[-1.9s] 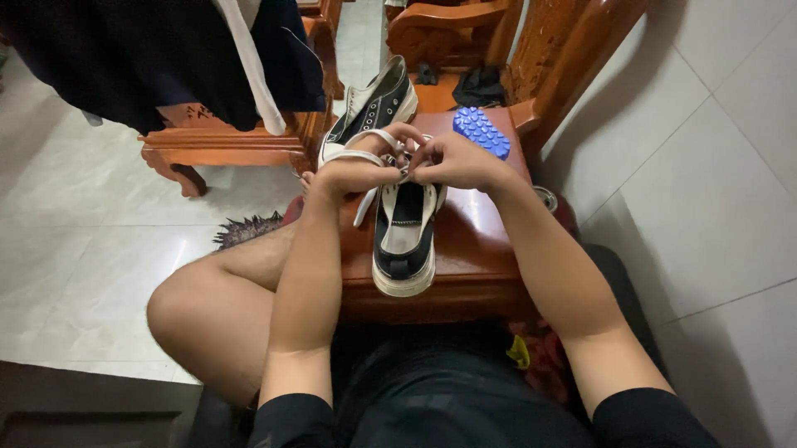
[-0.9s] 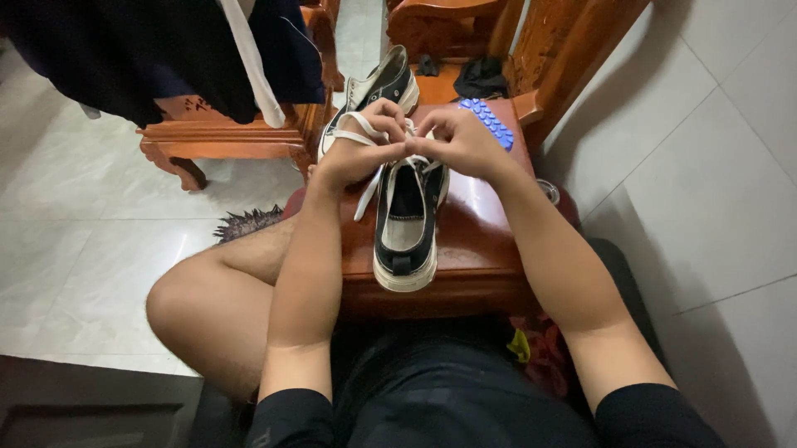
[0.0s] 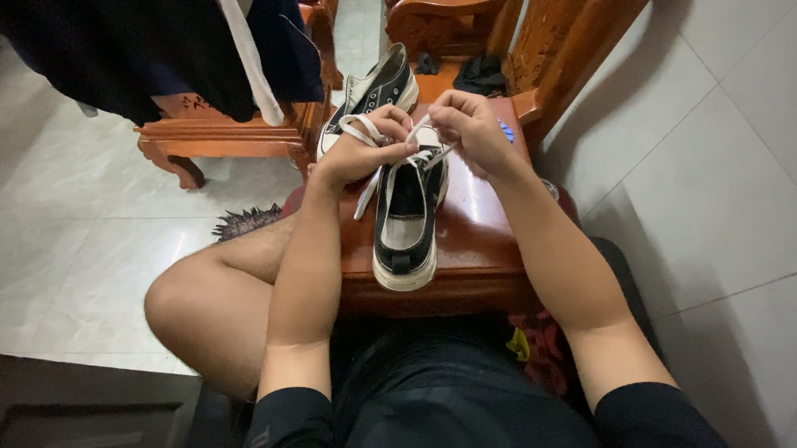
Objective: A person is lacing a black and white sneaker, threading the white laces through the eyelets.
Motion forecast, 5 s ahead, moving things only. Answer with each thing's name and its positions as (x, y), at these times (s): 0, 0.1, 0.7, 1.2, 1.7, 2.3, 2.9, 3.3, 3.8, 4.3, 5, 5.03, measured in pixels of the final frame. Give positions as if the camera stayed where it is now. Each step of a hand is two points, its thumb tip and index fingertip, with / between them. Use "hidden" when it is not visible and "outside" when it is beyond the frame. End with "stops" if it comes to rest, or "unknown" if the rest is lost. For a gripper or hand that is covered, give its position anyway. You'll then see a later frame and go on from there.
white shoelace: (403, 144) (403, 148) (411, 145) (405, 150) (406, 143) (406, 149) (411, 146) (440, 162) (419, 151) stops
left hand: (418, 151)/(414, 151) (418, 148)/(416, 144) (418, 155)/(416, 152) (403, 123)/(405, 124) (414, 131)/(417, 116) (412, 128)/(410, 133) (405, 117)/(415, 110) (427, 148)/(421, 149) (419, 146)/(419, 142) (411, 130)/(408, 130) (418, 136)/(409, 135) (418, 136)/(409, 135)
right hand: (428, 110)/(431, 122) (417, 128)/(418, 132) (460, 90)/(460, 80) (431, 140)/(409, 119) (426, 105)/(416, 115) (449, 93)/(443, 68) (400, 128)/(400, 132) (484, 69)/(476, 72) (426, 110)/(426, 105) (419, 128)/(411, 126) (409, 146)/(405, 126) (409, 146)/(405, 126)

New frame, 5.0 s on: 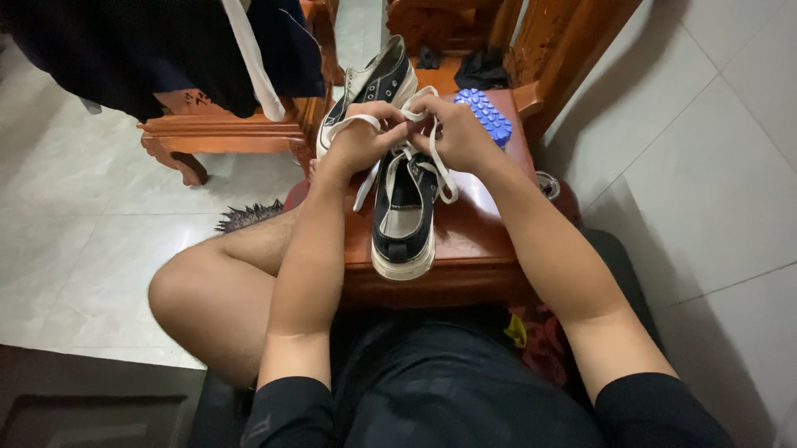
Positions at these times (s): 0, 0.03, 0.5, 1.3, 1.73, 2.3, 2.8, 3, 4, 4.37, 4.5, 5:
right hand: (409, 137)/(405, 117) (409, 137)/(405, 117) (409, 139)/(404, 119) (406, 148)/(406, 117) (413, 146)/(402, 120) (418, 147)/(402, 123) (415, 153)/(398, 122) (413, 153)/(400, 122) (411, 153)/(403, 122) (418, 151)/(401, 121) stops

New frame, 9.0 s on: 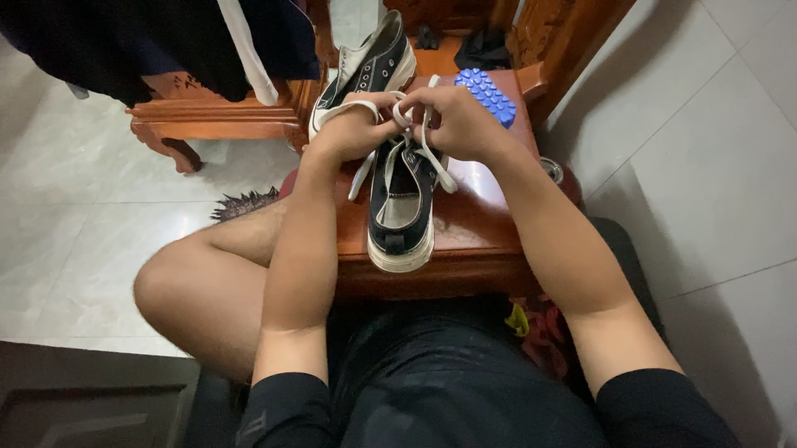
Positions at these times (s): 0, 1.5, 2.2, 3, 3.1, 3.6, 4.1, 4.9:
left hand: (411, 124)/(408, 122) (414, 124)/(417, 118) (411, 125)/(413, 121) (413, 127)/(415, 121) (412, 124)/(413, 121) (405, 119)/(404, 128) (411, 124)/(405, 131) (384, 95)/(386, 73)
right hand: (415, 131)/(399, 111) (417, 131)/(402, 115) (416, 132)/(402, 115) (416, 134)/(401, 116) (414, 132)/(401, 115) (419, 106)/(410, 94) (426, 88)/(419, 72) (411, 146)/(400, 136)

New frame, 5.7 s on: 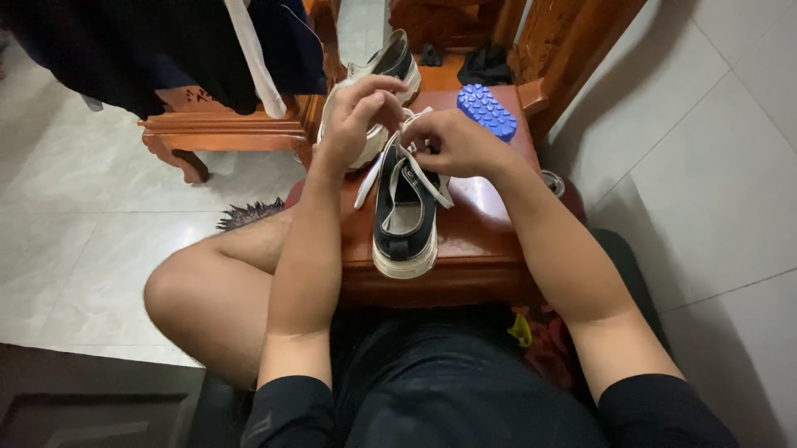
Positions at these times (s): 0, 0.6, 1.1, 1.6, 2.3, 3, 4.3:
white shoelace: (403, 147) (412, 139) (436, 139) (437, 141) (433, 142) (417, 147) (409, 131)
left hand: (382, 95)/(407, 92) (396, 99)/(404, 100) (408, 124)/(415, 124) (403, 154)/(409, 158) (410, 132)/(410, 140) (415, 130)/(393, 153) (424, 145)/(421, 137)
right hand: (416, 156)/(404, 152) (410, 129)/(397, 116) (484, 63)/(448, 59) (492, 51)/(483, 69) (482, 55)/(474, 74) (411, 120)/(408, 120) (407, 118)/(413, 123)

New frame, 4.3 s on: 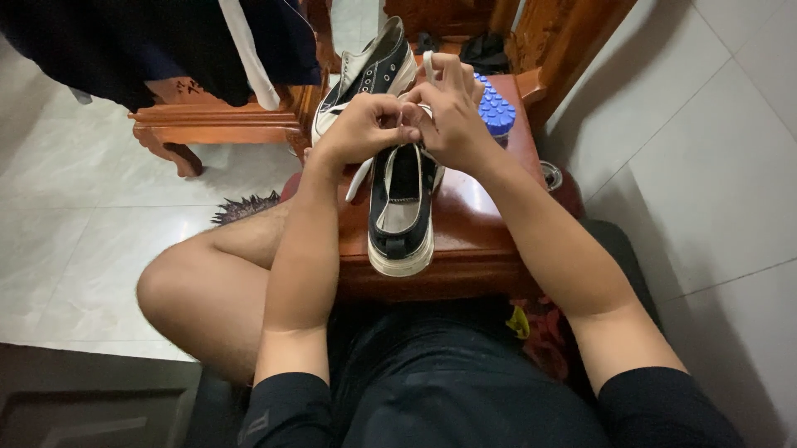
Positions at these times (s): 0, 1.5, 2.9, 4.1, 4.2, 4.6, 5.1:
white shoelace: (406, 122) (387, 121) (404, 124) (410, 128) (412, 120) (395, 110) (374, 109)
left hand: (421, 136)/(418, 129) (396, 84)/(388, 96) (422, 116)/(418, 120) (426, 119)/(424, 114) (425, 119)/(424, 105) (384, 73)/(397, 73) (331, 55)/(326, 35)
right hand: (404, 109)/(410, 114) (396, 122)/(408, 113) (418, 86)/(420, 93) (432, 72)/(436, 75) (422, 80)/(419, 77) (433, 74)/(426, 76) (456, 65)/(468, 63)

